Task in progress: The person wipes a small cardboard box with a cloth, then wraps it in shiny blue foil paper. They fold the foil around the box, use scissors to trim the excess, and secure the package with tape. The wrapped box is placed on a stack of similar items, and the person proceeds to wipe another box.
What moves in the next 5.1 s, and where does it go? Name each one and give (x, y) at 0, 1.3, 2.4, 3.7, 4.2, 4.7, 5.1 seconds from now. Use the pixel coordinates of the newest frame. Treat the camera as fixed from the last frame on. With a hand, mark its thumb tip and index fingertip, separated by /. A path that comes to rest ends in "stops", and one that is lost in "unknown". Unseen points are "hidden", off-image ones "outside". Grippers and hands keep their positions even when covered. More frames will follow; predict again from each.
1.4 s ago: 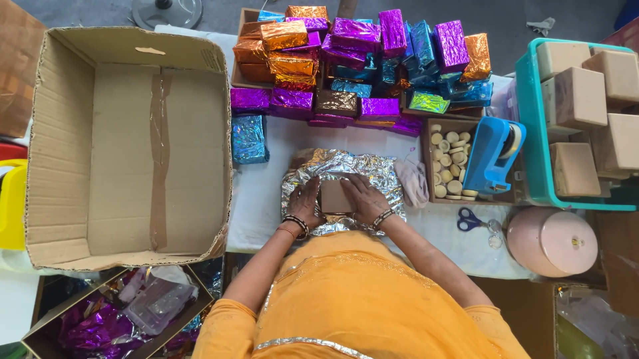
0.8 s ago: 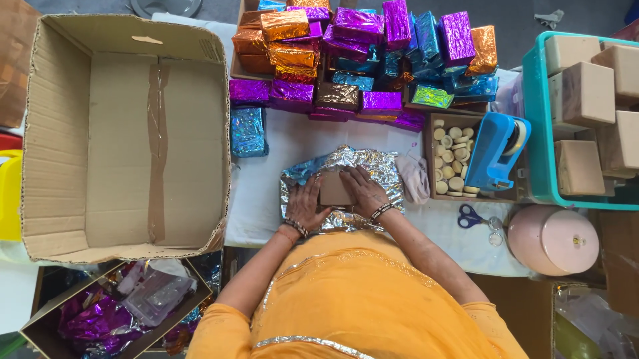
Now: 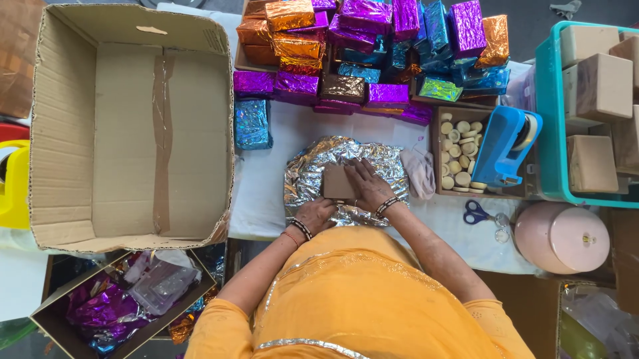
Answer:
left hand: (335, 223)/(335, 212) (323, 185)/(321, 184) (344, 187)/(348, 189) (344, 185)/(344, 168) (337, 183)/(335, 163) (296, 159)/(299, 157) (307, 156)/(310, 161)
right hand: (349, 204)/(348, 166) (354, 190)/(356, 165) (360, 157)/(360, 148) (356, 173)/(354, 170) (352, 188)/(353, 175) stops

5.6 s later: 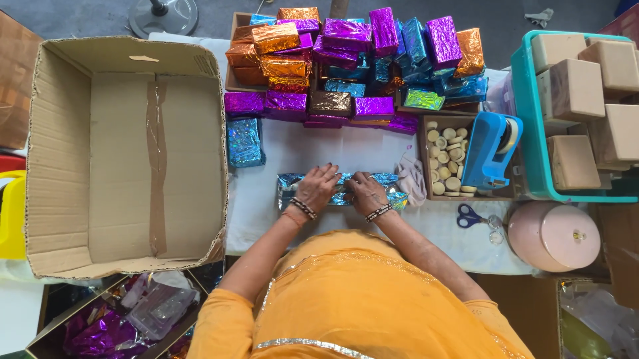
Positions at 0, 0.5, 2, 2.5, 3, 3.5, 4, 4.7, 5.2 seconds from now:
small brown cardboard box: (340, 187) (349, 187) (353, 188) (356, 188) (356, 187) hidden hidden hidden (355, 189)
left hand: (337, 189)/(340, 173) (336, 194)/(336, 187) (342, 190)/(343, 187) (344, 191)/(344, 187) (342, 189)/(343, 186) (341, 190)/(342, 186) (325, 188)/(324, 185) (343, 193)/(345, 187) (341, 191)/(343, 189)
right hand: (346, 197)/(346, 186) (372, 190)/(369, 187) (361, 199)/(361, 191) (387, 192)/(382, 178) (406, 183)/(404, 173) (354, 194)/(352, 183) (354, 195)/(347, 186) (357, 195)/(350, 184) (407, 178)/(408, 175)

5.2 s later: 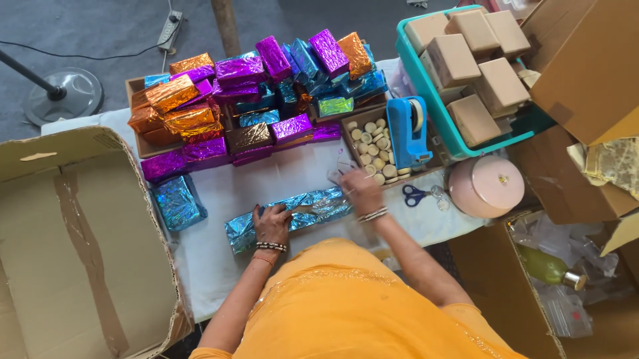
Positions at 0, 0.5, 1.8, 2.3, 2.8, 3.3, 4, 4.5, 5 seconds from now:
left hand: (290, 216)/(291, 213) (291, 216)/(292, 213) (293, 217)/(293, 213) (294, 216)/(295, 214) (290, 214)/(289, 217) (291, 214)/(290, 215) (291, 217)/(285, 196) (289, 216)/(292, 206) (290, 215)/(292, 209)
right hand: (344, 184)/(344, 181) (424, 141)/(426, 145) (435, 172)/(436, 174) (356, 189)/(356, 188) (297, 211)/(304, 214) (299, 208)/(304, 213) (294, 196)/(297, 203) (302, 210)/(305, 216) (302, 216)/(307, 218)

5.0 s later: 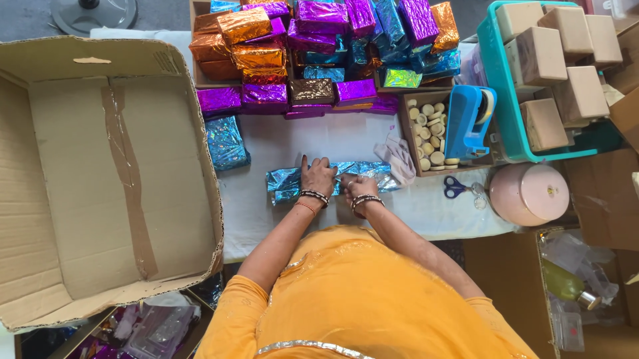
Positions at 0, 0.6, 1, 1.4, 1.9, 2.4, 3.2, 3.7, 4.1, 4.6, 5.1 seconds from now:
left hand: (333, 178)/(336, 173) (332, 181)/(334, 173) (334, 178)/(335, 172) (335, 180)/(337, 173) (335, 178)/(337, 165) (334, 181)/(338, 173) (336, 179)/(338, 174) (335, 178)/(337, 171) (334, 177)/(336, 171) (299, 175)/(299, 175) (326, 196)/(325, 166)
right hand: (341, 182)/(346, 186) (347, 167)/(349, 172) (338, 165)/(342, 171) (338, 156)/(340, 162) (339, 173)/(342, 178) (341, 176)/(343, 177) (342, 184)/(350, 187) (348, 190)/(356, 189) (344, 202)/(338, 183) stops

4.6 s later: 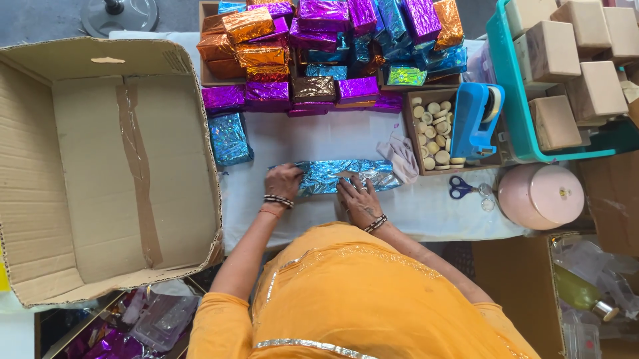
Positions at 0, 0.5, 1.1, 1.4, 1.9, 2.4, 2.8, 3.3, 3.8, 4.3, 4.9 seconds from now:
small brown cardboard box: hidden hidden (344, 165) (352, 155) (352, 173) (345, 180) (339, 186) (341, 190) (339, 169) stops
shiny blue and silver foil sheet: (334, 177) (332, 179) (337, 171) (350, 155) (346, 162) (342, 168) (339, 171) (340, 175) (338, 171) (336, 163) (336, 160)
left hand: (300, 174)/(301, 174) (327, 195)/(326, 166) (334, 192)/(319, 151) (356, 183)/(323, 147) (306, 175)/(301, 147) (326, 187)/(325, 165) (321, 206)/(332, 196) (321, 214)/(325, 200) (331, 214)/(338, 206) (338, 198)/(339, 190) (337, 188)/(330, 181)
right hand: (346, 205)/(338, 184) (345, 202)/(337, 186) (363, 195)/(367, 195) (351, 172)/(355, 164) (370, 146)/(357, 146) (361, 151)/(353, 154) (346, 170)/(342, 169) (369, 189)/(368, 179) (353, 215)/(343, 203) (349, 202)/(344, 193) (346, 190)/(355, 175)

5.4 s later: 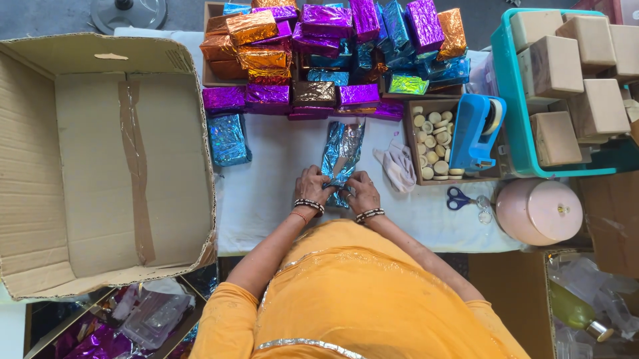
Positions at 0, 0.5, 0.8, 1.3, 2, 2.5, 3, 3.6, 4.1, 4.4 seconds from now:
left hand: (335, 190)/(330, 183) (334, 186)/(328, 184) (336, 184)/(330, 183) (334, 184)/(318, 174) (333, 180)/(325, 180) (335, 189)/(330, 184) (328, 187)/(329, 185) (333, 185)/(319, 171) (331, 184)/(324, 165) (332, 186)/(329, 185)
right hand: (343, 193)/(345, 184) (339, 192)/(347, 186) (340, 188)/(347, 186) (338, 187)/(359, 171) (335, 187)/(349, 181) (337, 185)/(345, 182) (338, 184)/(343, 181) (338, 187)/(359, 164) (336, 191)/(362, 169) (340, 193)/(364, 172)

